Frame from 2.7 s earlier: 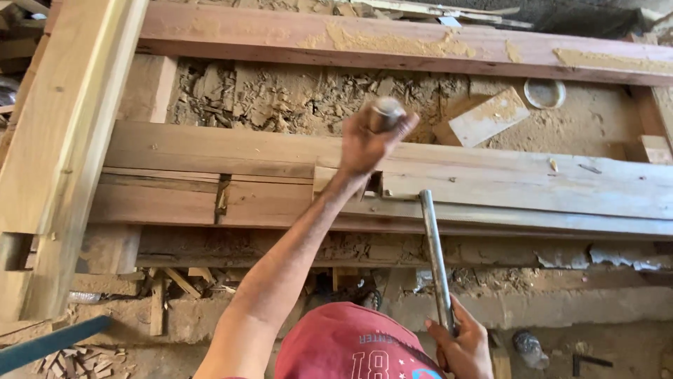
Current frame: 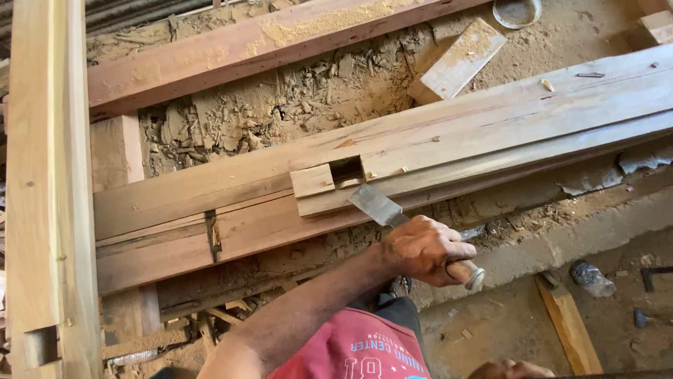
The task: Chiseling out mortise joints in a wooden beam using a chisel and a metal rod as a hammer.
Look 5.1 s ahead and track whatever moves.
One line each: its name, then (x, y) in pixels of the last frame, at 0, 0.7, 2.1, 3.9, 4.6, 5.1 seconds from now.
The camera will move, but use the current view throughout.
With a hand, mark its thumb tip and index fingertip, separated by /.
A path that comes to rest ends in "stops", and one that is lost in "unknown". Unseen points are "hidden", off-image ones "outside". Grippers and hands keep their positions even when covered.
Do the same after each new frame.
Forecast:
wood-handled chisel: (414, 234) (417, 225) (392, 201) (234, 227) (415, 213) (428, 193)
metal rod: (610, 376) (524, 370) (467, 280) (468, 321) (528, 312) (591, 306)
pale rebated beam with square mortises: (547, 121) (547, 121) (547, 121) (531, 128) (549, 118) (549, 118)
left hand: (466, 281)/(471, 258) (466, 260)/(476, 240) (439, 238)/(435, 233) (320, 180)/(298, 154) (485, 229)/(500, 211) (495, 203)/(508, 167)
right hand: (540, 366)/(511, 365) (486, 341)/(462, 328) (457, 314)/(434, 322) (464, 355)/(442, 369) (492, 349)/(476, 352) (527, 310)/(526, 329)

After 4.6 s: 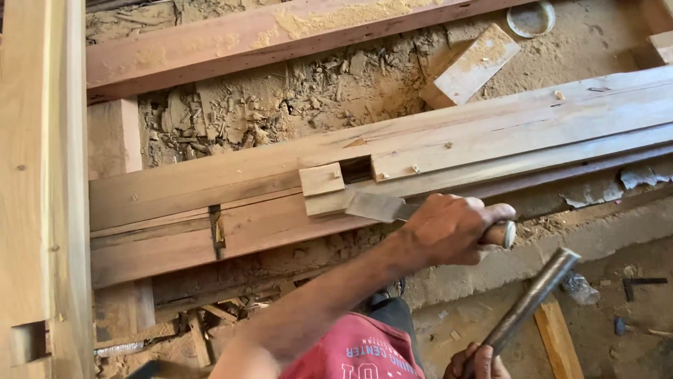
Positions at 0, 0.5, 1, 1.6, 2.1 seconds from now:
wood-handled chisel: (423, 216) (434, 195) (432, 193) (424, 191) (422, 186)
metal rod: (520, 314) (588, 312) (529, 176) (575, 190) (531, 202)
left hand: (492, 235)/(508, 218) (501, 209)/(516, 174) (503, 191)/(488, 190) (489, 201)/(483, 168) (490, 189)/(482, 161)
right hand: (486, 349)/(470, 351) (526, 314)/(524, 332) (502, 238)/(523, 252) (507, 240)/(523, 250) (506, 252)/(520, 261)

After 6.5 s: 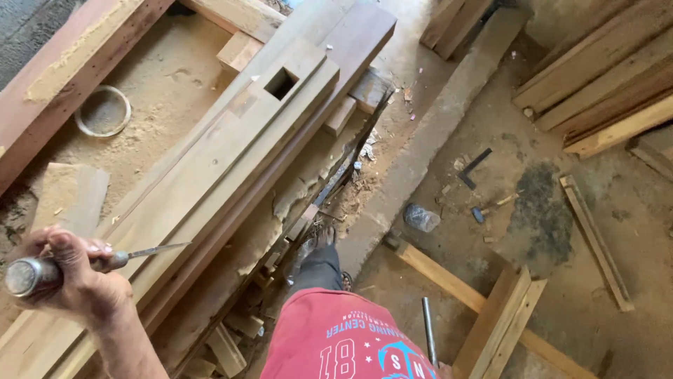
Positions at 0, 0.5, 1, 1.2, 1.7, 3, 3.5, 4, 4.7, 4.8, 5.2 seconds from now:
wood-handled chisel: (100, 262) (207, 99) (273, 11) (263, 9) (258, 12) (284, 29) (267, 18) outside (313, 16) (313, 11) (297, 27)
metal rod: hidden hidden (456, 167) (453, 128) (442, 32) outside outside outside outside outside (365, 24)
left hand: (69, 233)/(66, 243) (212, 73)/(206, 68) outside outside outside (312, 7)/(300, 18) outside outside (343, 1)/(326, 5) (345, 2)/(325, 4) (328, 14)/(318, 23)

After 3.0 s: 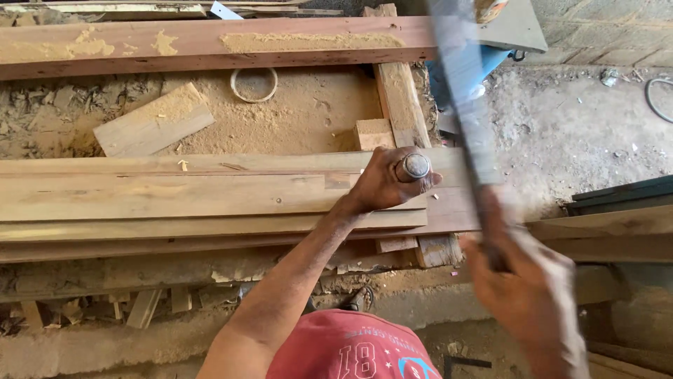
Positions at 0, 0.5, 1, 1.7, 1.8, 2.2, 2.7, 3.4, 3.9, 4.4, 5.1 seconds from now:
wood-handled chisel: (403, 175) (398, 163) (419, 156) (430, 187) (434, 184) (414, 178) (401, 174) (398, 165) (391, 162) (386, 177) (383, 176)
metal rod: (468, 126) (479, 213) (534, 240) (649, 296) (654, 279) (463, 223) (564, 225) (640, 236) (579, 143) (399, 165) (412, 192)
left hand: (435, 183)/(420, 179) (433, 163)/(424, 163) (455, 171)/(444, 167) (459, 202)/(446, 188) (460, 203)/(447, 187) (443, 193)/(431, 190) (432, 184)/(426, 180) (425, 167)/(423, 165) (422, 171)/(418, 166) (417, 184)/(413, 175) (411, 180)/(410, 172)
right hand: (462, 236)/(486, 185) (460, 294)/(499, 249) (475, 357)/(518, 307) (537, 271)/(596, 232) (513, 260)/(562, 221) (447, 294)/(483, 251) (494, 320)/(556, 280) (535, 273)/(554, 258) (519, 244)/(540, 240) (430, 243)/(438, 194) (439, 263)/(449, 210)

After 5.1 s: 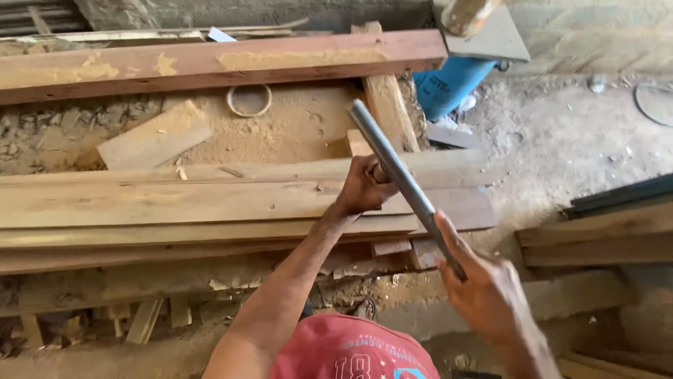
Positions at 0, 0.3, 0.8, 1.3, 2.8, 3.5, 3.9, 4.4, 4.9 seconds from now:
wood-handled chisel: (379, 175) (375, 154) (367, 149) (371, 156) (374, 159) (388, 156) (392, 158) (380, 170) (346, 173)
metal rod: (406, 187) (424, 247) (413, 268) (411, 265) (412, 261) (444, 103) (487, 94) (402, 165) (471, 109)
left hand: (406, 177)/(404, 170) (407, 158)/(407, 150) (402, 136)/(379, 105) (395, 143)/(392, 143) (396, 148)/(396, 148) (412, 151)/(409, 153) (418, 157)/(415, 158) (414, 173)/(413, 167) (365, 161)/(364, 160)
right hand: (435, 257)/(441, 203) (411, 305)/(439, 262) (399, 313)/(423, 279) (400, 313)/(418, 276) (402, 317)/(422, 277) (476, 216)/(502, 159) (490, 204)/(529, 151) (432, 244)/(441, 198) (467, 221)/(504, 164)

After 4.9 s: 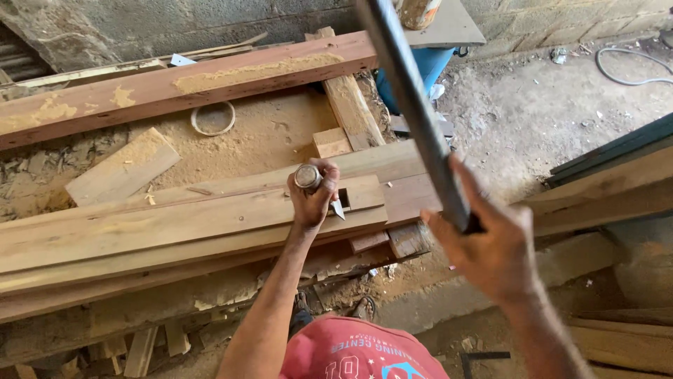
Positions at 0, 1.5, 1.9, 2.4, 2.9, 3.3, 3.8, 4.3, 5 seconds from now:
wood-handled chisel: (318, 187) (310, 192) (307, 198) (336, 183) (343, 167) (358, 171) (358, 168) (354, 161) (356, 168)
metal rod: (415, 111) (248, 80) (325, 193) (447, 193) (471, 144) (434, 93) (494, 70) (362, 104) (404, 98)
left hand: (334, 173)/(334, 172) (326, 174)/(326, 175) (325, 184)/(322, 181) (360, 167)/(356, 169) (366, 149)/(362, 149) (386, 165)/(382, 163) (386, 165)/(382, 163) (374, 162)/(371, 162) (380, 162)/(376, 161)
right hand: (430, 217)/(455, 158) (330, 179)/(316, 126) (383, 240)/(359, 206) (439, 268)/(468, 220) (467, 252)/(506, 204) (438, 198)/(453, 143) (450, 141)/(489, 83) (412, 198)/(414, 148) (419, 200)/(435, 151)

